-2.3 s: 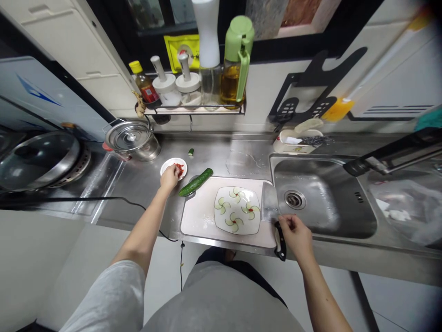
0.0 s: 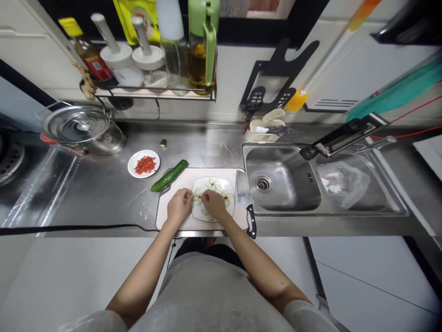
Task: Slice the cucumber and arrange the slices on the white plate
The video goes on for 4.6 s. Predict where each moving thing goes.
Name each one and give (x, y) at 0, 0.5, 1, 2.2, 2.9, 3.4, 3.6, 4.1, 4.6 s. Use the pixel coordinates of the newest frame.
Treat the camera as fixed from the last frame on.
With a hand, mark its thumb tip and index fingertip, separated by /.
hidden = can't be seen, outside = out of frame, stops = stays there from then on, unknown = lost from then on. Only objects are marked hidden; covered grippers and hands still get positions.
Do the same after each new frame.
right hand: (204, 196)/(203, 199) (202, 195)/(202, 198) (201, 195)/(202, 198) (201, 195)/(202, 197) (202, 194)/(203, 196) (201, 194)/(203, 197) (201, 194)/(202, 197) (216, 188)/(215, 190) (216, 183)/(216, 185)

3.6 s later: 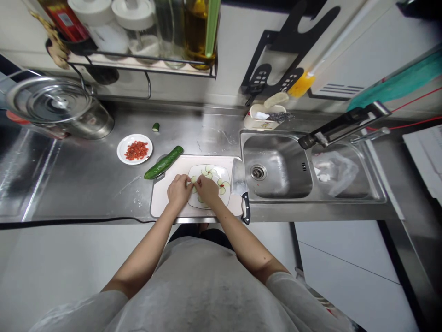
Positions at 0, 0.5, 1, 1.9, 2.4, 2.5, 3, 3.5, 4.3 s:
white plate with cucumber pinwheel garnish: (212, 184) (212, 184) (212, 184) (212, 184) (211, 191) (211, 191) (214, 195) (217, 203) (223, 201)
left hand: (192, 183)/(189, 182) (190, 181)/(188, 180) (188, 183)/(185, 183) (182, 191)/(180, 186) (189, 198)/(188, 193) (189, 199)/(188, 193) (189, 204)/(187, 196) (190, 214)/(187, 206) (197, 213)/(193, 204)
right hand: (197, 182)/(198, 184) (212, 175)/(211, 178) (212, 171)/(212, 172) (236, 181)/(235, 182) (228, 199)/(227, 195) (229, 199)/(228, 195) (232, 204)/(233, 200) (235, 213)/(238, 211) (241, 206)/(243, 205)

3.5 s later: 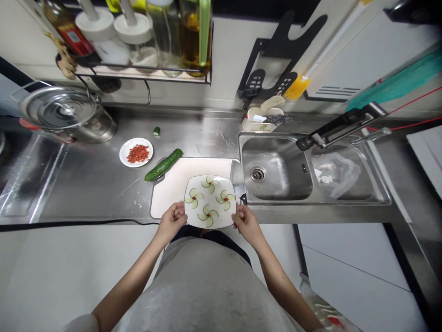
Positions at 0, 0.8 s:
right hand: (232, 214)/(236, 212) (238, 207)/(240, 206)

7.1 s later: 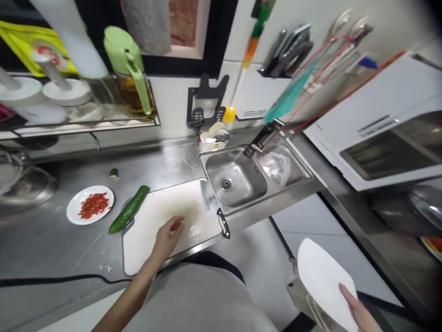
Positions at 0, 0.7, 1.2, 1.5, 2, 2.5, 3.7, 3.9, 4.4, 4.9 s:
empty white square plate: (327, 279) (198, 174) (179, 170) (177, 169) stops
long green cucumber: (130, 209) (130, 209) (130, 209) (130, 209) (130, 209) (130, 209) (131, 206) (131, 207) (151, 221) (158, 224)
left hand: (182, 225)/(183, 220) (171, 232)/(171, 229) (168, 235)/(168, 233) (169, 235)/(169, 233) (169, 234)/(170, 232) (169, 233)/(170, 231) (142, 205)/(135, 196) (142, 206)/(134, 195) (157, 226)/(160, 212) (176, 221)/(175, 212)
right hand: (333, 276)/(323, 267) (206, 168)/(207, 169) (187, 160)/(187, 160) (184, 161)/(185, 160) (185, 165)/(190, 164) (184, 165)/(192, 164) (217, 214)/(220, 208) (215, 212)/(220, 206) (217, 215)/(220, 210) (218, 217)/(215, 214)

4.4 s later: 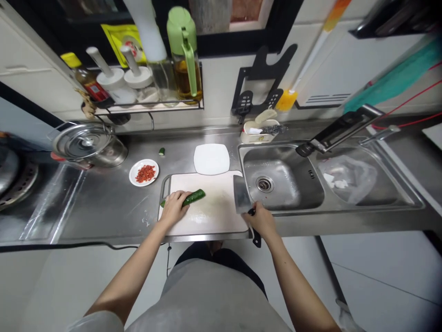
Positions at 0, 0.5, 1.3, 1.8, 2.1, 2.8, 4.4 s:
long green cucumber: (184, 199) (189, 204) (191, 208) stops
black-handled cleaver: (245, 205) (240, 204) (235, 200) (230, 202) (219, 206) stops
left hand: (188, 205)/(192, 193) (204, 206)/(205, 197) (206, 211)/(209, 202) (207, 212)/(211, 205) stops
right hand: (247, 213)/(252, 209) (248, 216)/(245, 211) (239, 210)/(242, 209) (236, 211)/(236, 212) (226, 218)/(227, 218) (226, 221)/(225, 222) (226, 220)/(223, 220)

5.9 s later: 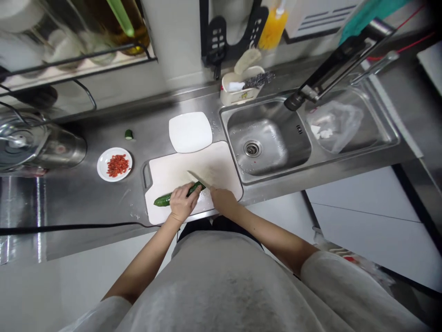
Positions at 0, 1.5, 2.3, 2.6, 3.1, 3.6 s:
black-handled cleaver: hidden (225, 182) (222, 179) (215, 181) (211, 184) (210, 185)
thin round cucumber slice: hidden (188, 168) (180, 163) stops
left hand: (197, 194)/(201, 187) (184, 167)/(185, 166) (183, 172)/(184, 170) (196, 194)/(197, 187) (192, 187)/(197, 180) (193, 189)/(198, 182)

